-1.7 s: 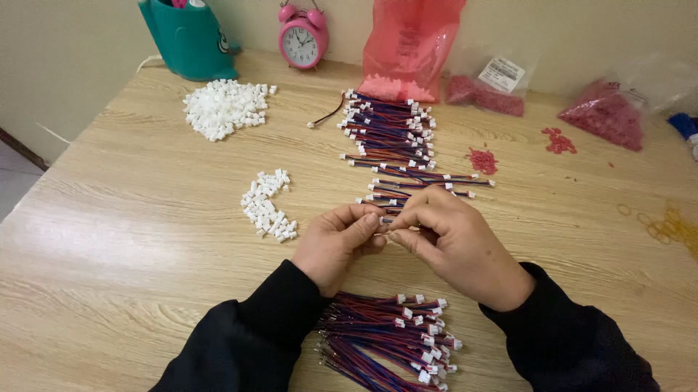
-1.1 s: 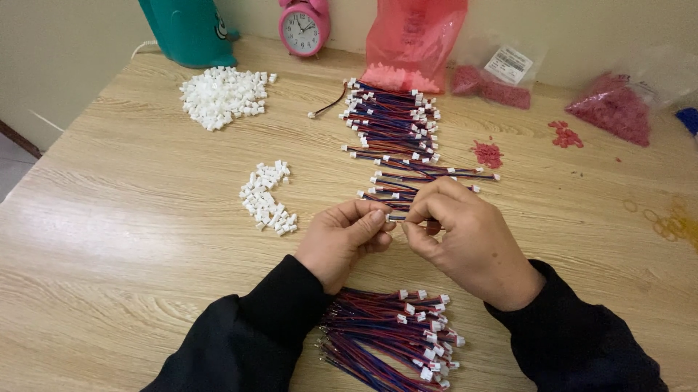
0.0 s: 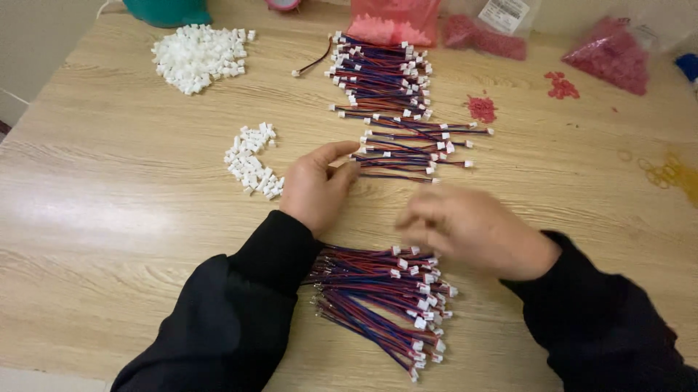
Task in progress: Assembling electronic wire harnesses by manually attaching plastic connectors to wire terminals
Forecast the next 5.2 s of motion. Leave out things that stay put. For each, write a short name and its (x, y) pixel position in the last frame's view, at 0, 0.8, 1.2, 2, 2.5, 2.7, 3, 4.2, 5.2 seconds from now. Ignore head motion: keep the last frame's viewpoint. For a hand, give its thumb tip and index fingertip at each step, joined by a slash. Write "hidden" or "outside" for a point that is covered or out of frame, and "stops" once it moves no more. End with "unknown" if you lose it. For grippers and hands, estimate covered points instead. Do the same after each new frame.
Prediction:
multicolored wire harness: hidden (382, 243) (394, 230) (417, 226) (389, 222) (386, 227) (387, 224) (393, 224) (393, 222)
left hand: (355, 166)/(359, 150) (365, 277)/(372, 225) (377, 270)/(362, 203) (372, 226)/(371, 237) (360, 225)/(363, 207) (364, 223)/(366, 212) (375, 228)/(371, 210) (380, 230)/(379, 228) (378, 229)/(376, 214)
right hand: (398, 234)/(398, 229) (409, 245)/(399, 238) (452, 246)/(437, 230) (437, 242)/(433, 202) (397, 221)/(392, 228) (394, 229)/(387, 234) (399, 230)/(393, 236) (403, 233)/(402, 239) (404, 231)/(406, 242)

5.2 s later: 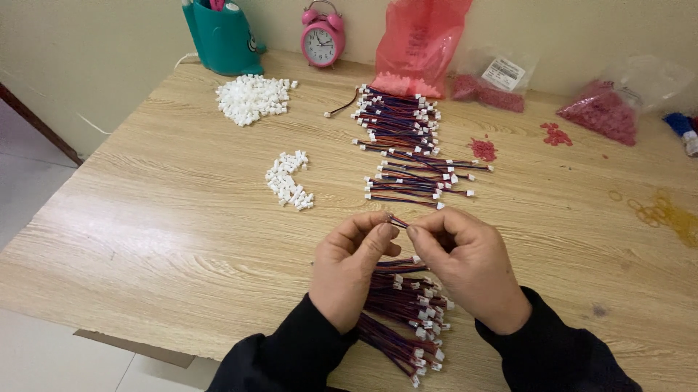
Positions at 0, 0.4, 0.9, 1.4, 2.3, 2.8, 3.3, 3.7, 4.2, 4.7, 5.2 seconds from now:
multicolored wire harness: (402, 224) (399, 231) (400, 229) (394, 243) (365, 214) (378, 217) (382, 213) (392, 204) stops
left hand: (390, 229)/(389, 219) (382, 227)/(385, 223) (381, 227)/(385, 228) (380, 238)/(383, 238) (319, 196)/(309, 191) (317, 194)/(314, 186) (347, 188)/(345, 187) (369, 188)/(380, 185) (367, 191)/(374, 190) (369, 193)/(375, 192) (372, 195)/(378, 193)
right hand: (411, 231)/(412, 240) (408, 237)/(411, 248) (408, 237)/(413, 248) (397, 249)/(389, 248) (366, 214)/(367, 219) (376, 212)/(375, 221) (383, 208)/(383, 218) (394, 201)/(397, 211) (395, 204)/(392, 206) (394, 203)/(391, 208) (397, 201)/(397, 206)

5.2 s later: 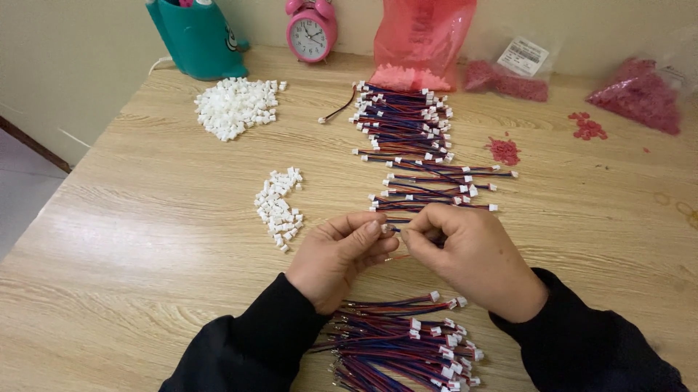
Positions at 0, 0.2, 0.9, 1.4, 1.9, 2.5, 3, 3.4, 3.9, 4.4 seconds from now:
multicolored wire harness: hidden hidden hidden hidden hidden hidden hidden hidden (409, 285) (432, 289)
left hand: (378, 226)/(384, 221) (381, 228)/(385, 219) (377, 222)/(382, 210) (372, 225)/(376, 219) (376, 227)/(381, 220) (382, 230)/(385, 223) (381, 219)/(386, 211) (396, 280)/(407, 250) (406, 330)/(406, 316) (444, 310)/(435, 273)
right hand: (408, 237)/(409, 243) (407, 239)/(410, 245) (404, 226)/(390, 222) (395, 253)/(381, 245) (402, 229)/(412, 231) (398, 232)/(411, 237) (418, 263)/(421, 256) (437, 299)/(438, 293) (437, 290)/(445, 287) (468, 300)/(475, 307)

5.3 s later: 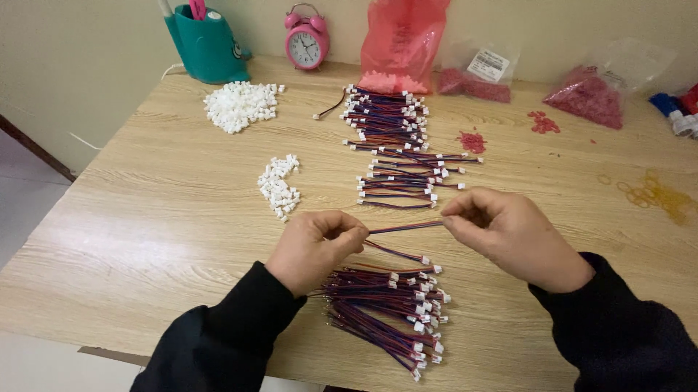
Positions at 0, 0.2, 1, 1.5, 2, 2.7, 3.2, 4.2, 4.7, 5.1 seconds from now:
multicolored wire harness: (401, 228) (402, 228) (379, 229) (369, 225) (368, 226) (369, 229) (376, 227) (397, 195) stops
small white plastic connector: hidden hidden hidden hidden hidden hidden hidden (372, 177) (380, 191) (381, 192)
left hand: (362, 233)/(363, 244) (368, 232)/(369, 240) (363, 228)/(364, 225) (348, 221)/(356, 226) (345, 224)/(354, 232) (351, 233)/(351, 233) (322, 221)/(317, 210) (366, 176)/(375, 171) (374, 189)/(383, 186) (375, 191)/(383, 186)
right hand: (445, 223)/(443, 220) (408, 226)/(412, 206) (387, 231)/(379, 235) (373, 225)/(367, 228) (374, 223)/(371, 237) (378, 230)/(374, 217) (376, 230)/(382, 241) (401, 190)/(398, 196) (400, 192)/(405, 204) (400, 194)/(407, 205)

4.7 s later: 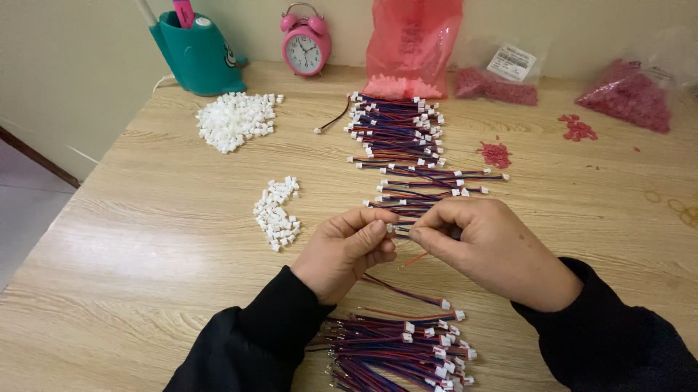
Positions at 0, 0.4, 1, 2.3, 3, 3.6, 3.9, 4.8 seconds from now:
multicolored wire harness: (410, 234) (409, 234) (408, 235) (408, 236) (403, 237) (402, 232) (400, 230) (397, 223)
left hand: (382, 227)/(393, 221) (383, 228)/(393, 221) (384, 230)/(393, 224) (386, 232)/(396, 223) (392, 235)/(397, 229) (389, 229)/(395, 222) (389, 227)/(396, 221) (377, 220)/(381, 205)
right hand: (413, 235)/(419, 248) (413, 236)/(422, 249) (419, 240)/(423, 248) (418, 240)/(422, 254) (406, 238)/(409, 246) (406, 234)/(406, 239) (404, 235)/(404, 241) (399, 242)/(401, 242)

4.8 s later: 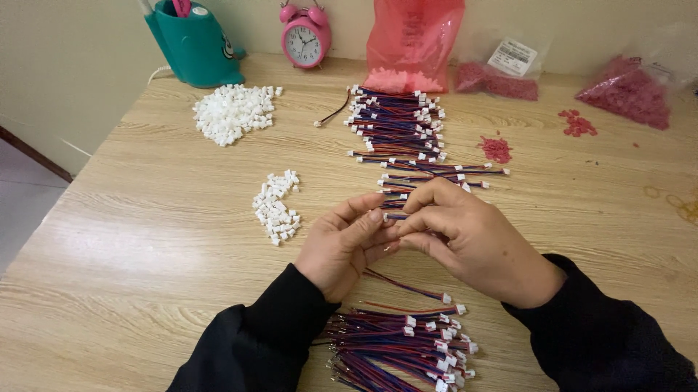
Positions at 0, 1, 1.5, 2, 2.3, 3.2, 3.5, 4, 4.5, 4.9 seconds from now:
multicolored wire harness: (400, 217) (400, 217) (399, 218) (400, 217) (399, 217) (411, 238) stops
small white plastic connector: (385, 217) (386, 217) (386, 218) (385, 217) (387, 217) (373, 231) (368, 235) stops
multicolored wire harness: (406, 286) (406, 286) (406, 286) (406, 286) (406, 286) (423, 279) (446, 306) (423, 278) (452, 328) (454, 310)
left hand: (378, 215)/(382, 200) (378, 218)/(380, 204) (380, 219)/(382, 204) (379, 219)/(380, 204) (383, 221)/(384, 205) (414, 287)/(416, 258) (431, 294)/(434, 294) (403, 285)/(389, 239) (434, 314)/(434, 322) (386, 297)/(392, 288)
right hand: (401, 236)/(404, 236) (407, 215)/(416, 226) (405, 214)/(415, 226) (403, 214)/(414, 224) (405, 213)/(411, 226) (442, 293)/(457, 281) (448, 311)/(461, 304) (473, 296)/(477, 284) (454, 331)/(467, 313) (508, 305)/(510, 284)

